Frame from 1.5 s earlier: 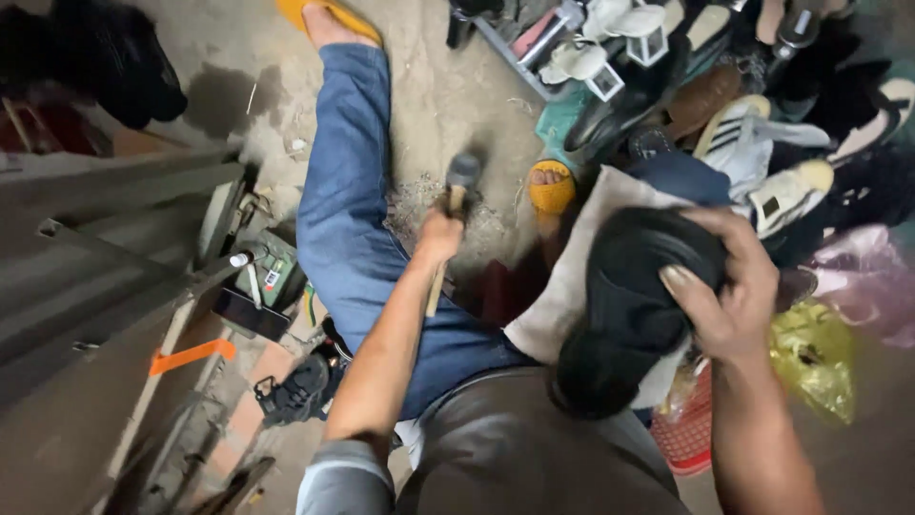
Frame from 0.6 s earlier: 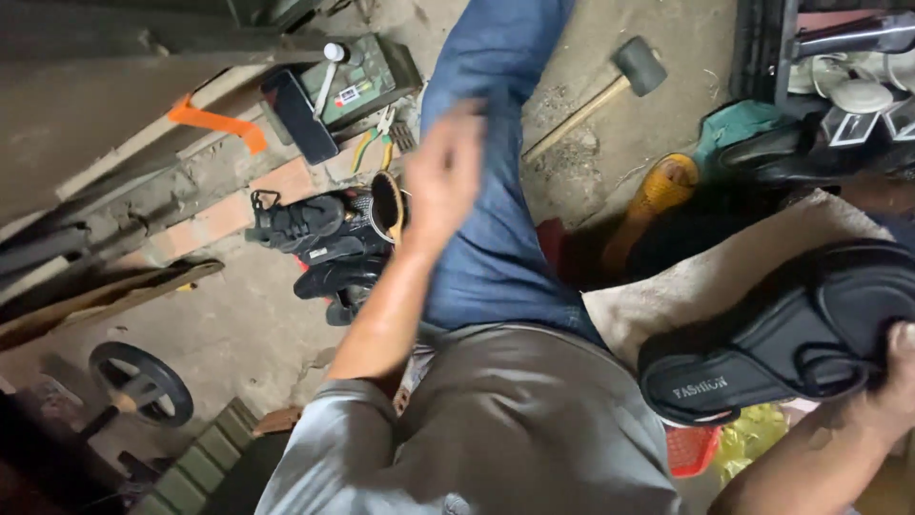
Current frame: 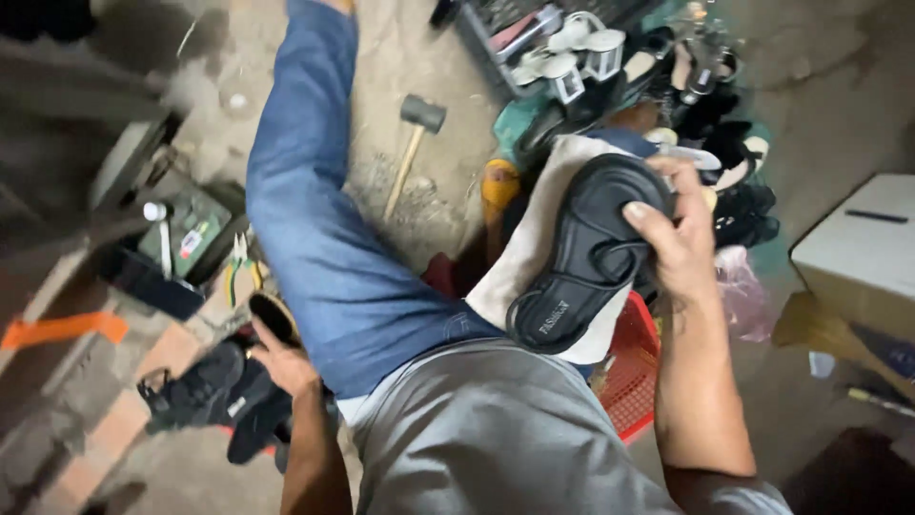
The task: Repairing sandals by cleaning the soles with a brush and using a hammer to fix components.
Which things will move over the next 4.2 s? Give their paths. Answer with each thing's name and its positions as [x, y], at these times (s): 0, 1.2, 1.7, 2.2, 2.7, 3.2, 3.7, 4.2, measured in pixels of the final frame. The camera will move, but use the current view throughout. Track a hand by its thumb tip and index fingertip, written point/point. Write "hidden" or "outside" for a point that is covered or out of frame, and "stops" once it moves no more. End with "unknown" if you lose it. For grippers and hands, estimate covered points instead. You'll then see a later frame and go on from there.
black strappy platform sandal: [590, 255] [676, 261] [663, 248] [648, 240] [656, 240] [677, 243] [664, 240] [689, 258]
yellow wooden shoe brush: [273, 320] [537, 198] [571, 237] [609, 292] [607, 264] [584, 306] [570, 286] [557, 217]
left hand: [302, 335]/[256, 317] [590, 272]/[594, 228] [614, 298]/[630, 248] [685, 352]/[720, 305] [673, 335]/[697, 293] [640, 359]/[669, 319] [612, 328]/[641, 289] [605, 274]/[623, 224]
right hand: [637, 215]/[645, 171] [712, 312]/[795, 280] [683, 309]/[753, 256] [653, 331]/[759, 261] [703, 329]/[745, 260] [805, 340]/[770, 269] [734, 300]/[757, 268] [741, 316]/[789, 281]

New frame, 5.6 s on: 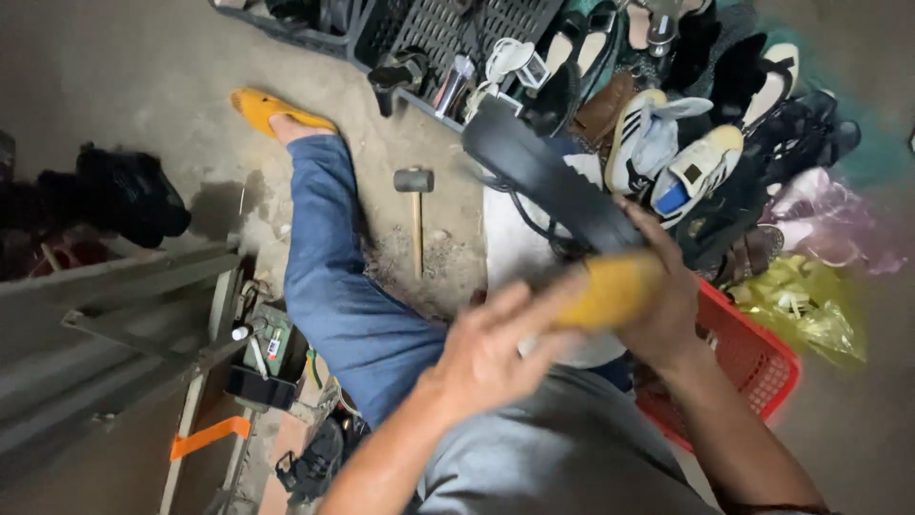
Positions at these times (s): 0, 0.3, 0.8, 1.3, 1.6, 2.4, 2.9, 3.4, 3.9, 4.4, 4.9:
black strappy platform sandal: [555, 183] [544, 197] [573, 223] [574, 243] [564, 249] [556, 180] [573, 180] [572, 188] [581, 197] [535, 219] [583, 193]
yellow wooden shoe brush: [600, 292] [579, 269] [480, 177] [512, 245] [578, 312] [543, 236] [529, 210] [531, 201] [501, 191] [468, 211] [502, 212]
left hand: [564, 323]/[568, 288] [549, 296]/[544, 257] [494, 231]/[475, 190] [504, 287]/[485, 237] [555, 345]/[545, 299] [535, 274]/[527, 225] [519, 241]/[499, 192] [516, 231]/[503, 191] [513, 234]/[494, 188] [482, 243]/[455, 204] [505, 234]/[484, 190]
right hand: [577, 275]/[630, 207] [576, 271]/[620, 215] [591, 280]/[621, 224] [602, 319]/[632, 262] [599, 325]/[628, 270] [560, 246]/[585, 142] [551, 220]/[579, 145] [548, 220]/[568, 146] [568, 234]/[586, 159] [520, 269]/[511, 174] [525, 221]/[532, 144]

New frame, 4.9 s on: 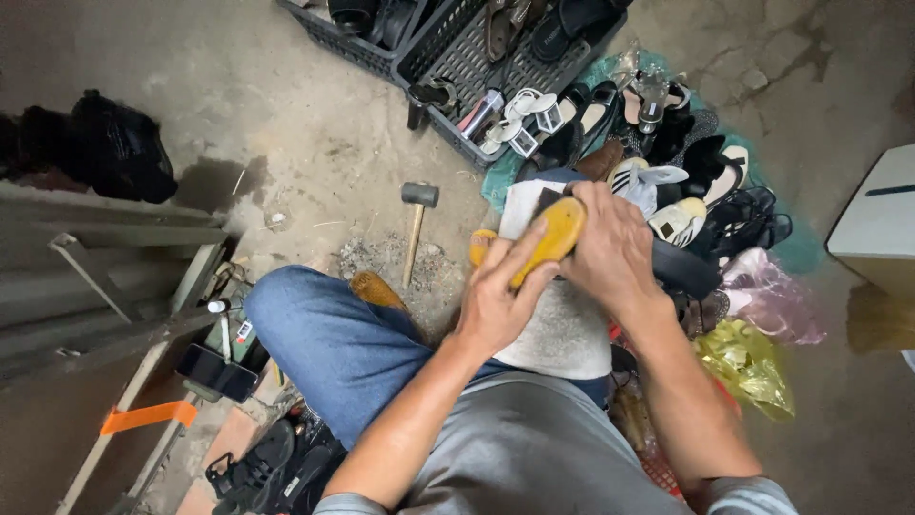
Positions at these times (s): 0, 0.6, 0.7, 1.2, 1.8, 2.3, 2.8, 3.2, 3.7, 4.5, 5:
black strappy platform sandal: [608, 240] [615, 232] [587, 216] [614, 232] [637, 260] [637, 252] [650, 241] [635, 233] [601, 257] [572, 251] [583, 252]
yellow wooden shoe brush: [548, 240] [554, 222] [526, 202] [565, 261] [581, 247] [570, 231] [533, 208] [539, 205] [555, 236] [588, 259] [577, 326]
left hand: [544, 261]/[537, 217] [549, 247]/[547, 208] [536, 231]/[529, 190] [567, 282]/[556, 227] [567, 275]/[567, 227] [550, 248]/[549, 202] [533, 228]/[520, 188] [547, 232]/[538, 198] [555, 261]/[553, 222] [593, 317]/[598, 282] [591, 356]/[604, 318]
right hand: [548, 259]/[571, 192] [561, 235]/[582, 185] [563, 240]/[591, 180] [587, 262]/[649, 211] [628, 306]/[691, 242] [646, 318]/[710, 259] [675, 304]/[724, 250] [694, 281]/[706, 279] [662, 292]/[682, 257] [673, 307]/[647, 269] [649, 209]/[631, 201]

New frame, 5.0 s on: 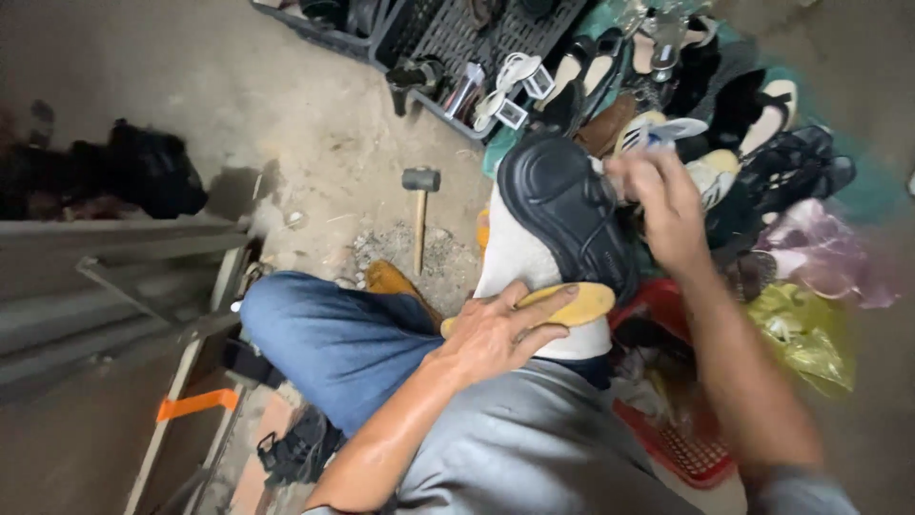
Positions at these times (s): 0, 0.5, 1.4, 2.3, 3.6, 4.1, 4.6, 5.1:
black strappy platform sandal: [569, 222] [580, 232] outside [530, 16] stops
yellow wooden shoe brush: [550, 308] [454, 324] [330, 285] [302, 274] [269, 301] [352, 406] [328, 371] hidden
white block-heel sandal: [523, 74] [523, 74] [523, 74] [523, 74] [589, 131] [564, 141] [596, 118] [625, 151]
left hand: [566, 339]/[579, 299] [463, 351]/[447, 314] [339, 298]/[323, 283] [295, 285]/[299, 268] [279, 316]/[270, 311] [324, 399]/[336, 393] [276, 342]/[279, 342] [417, 203]/[398, 200]
right hand: [636, 169]/[619, 160] [553, 174]/[564, 146] outside outside [577, 186]/[582, 145] [543, 172]/[543, 135] [546, 179]/[564, 125] [560, 205]/[581, 141]

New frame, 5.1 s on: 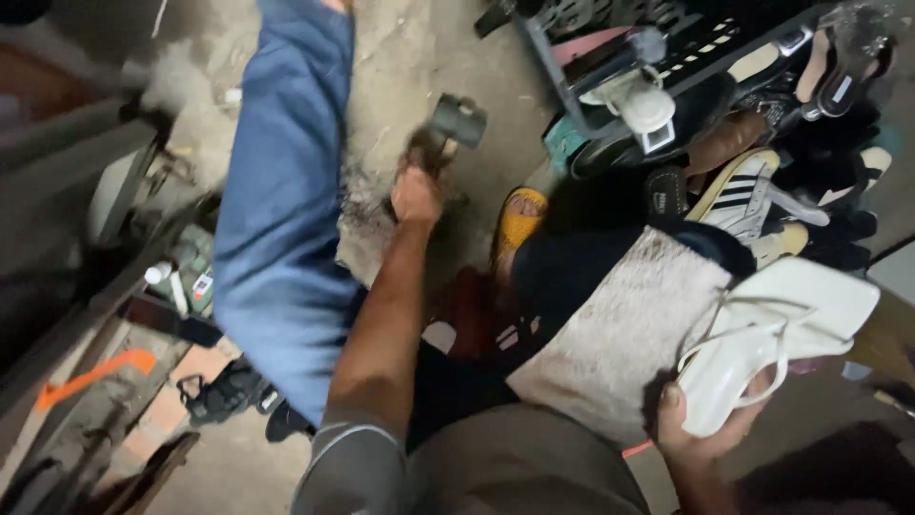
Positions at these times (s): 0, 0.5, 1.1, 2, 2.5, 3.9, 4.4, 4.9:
rubber mallet with wooden handle: [440, 149] [436, 152] [463, 351] [516, 395] [564, 371] [518, 259] [586, 329] [558, 312]
white block-heel sandal: [765, 336] [722, 329] [643, 321] [600, 274] [627, 287] [592, 271] [597, 281] [593, 274]
left hand: [445, 169]/[418, 150] [440, 178]/[422, 149] [505, 428]/[505, 412] [608, 428]/[615, 421] [622, 432]/[653, 415] [599, 338]/[582, 349] [660, 391]/[661, 369] [604, 390]/[610, 377]
right hand: [675, 390]/[758, 365] [652, 381]/[714, 348] [666, 444]/[719, 424] [650, 375]/[713, 360] [678, 398]/[722, 369] [676, 376]/[706, 330] [681, 373]/[697, 328] [674, 373]/[691, 326]

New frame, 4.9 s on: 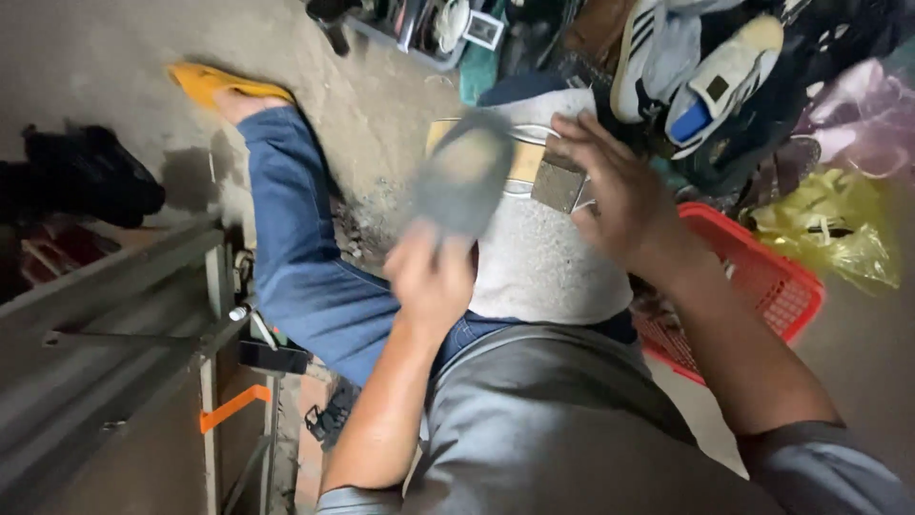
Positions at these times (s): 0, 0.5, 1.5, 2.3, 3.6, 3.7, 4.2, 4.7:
rubber mallet with wooden handle: [455, 207] [474, 202] [464, 275] [493, 224] [508, 261] [499, 233] [500, 225] [473, 203]
white block-heel sandal: [512, 160] [473, 141] [511, 155] [523, 186] [510, 147] [521, 144] [539, 151] [616, 165]
left hand: [452, 241]/[450, 228] [475, 227]/[479, 219] [464, 292]/[474, 293] [493, 243]/[491, 208] [504, 264]/[508, 278] [498, 254]/[499, 268] [491, 252]/[488, 270] [473, 216]/[466, 193]
right hand: [571, 199]/[546, 144] [518, 182]/[535, 143] [556, 196]/[560, 171] [577, 223]/[585, 156] [563, 177]/[567, 133] [578, 185]/[588, 141] [581, 194]/[603, 163] [656, 217]/[677, 189]

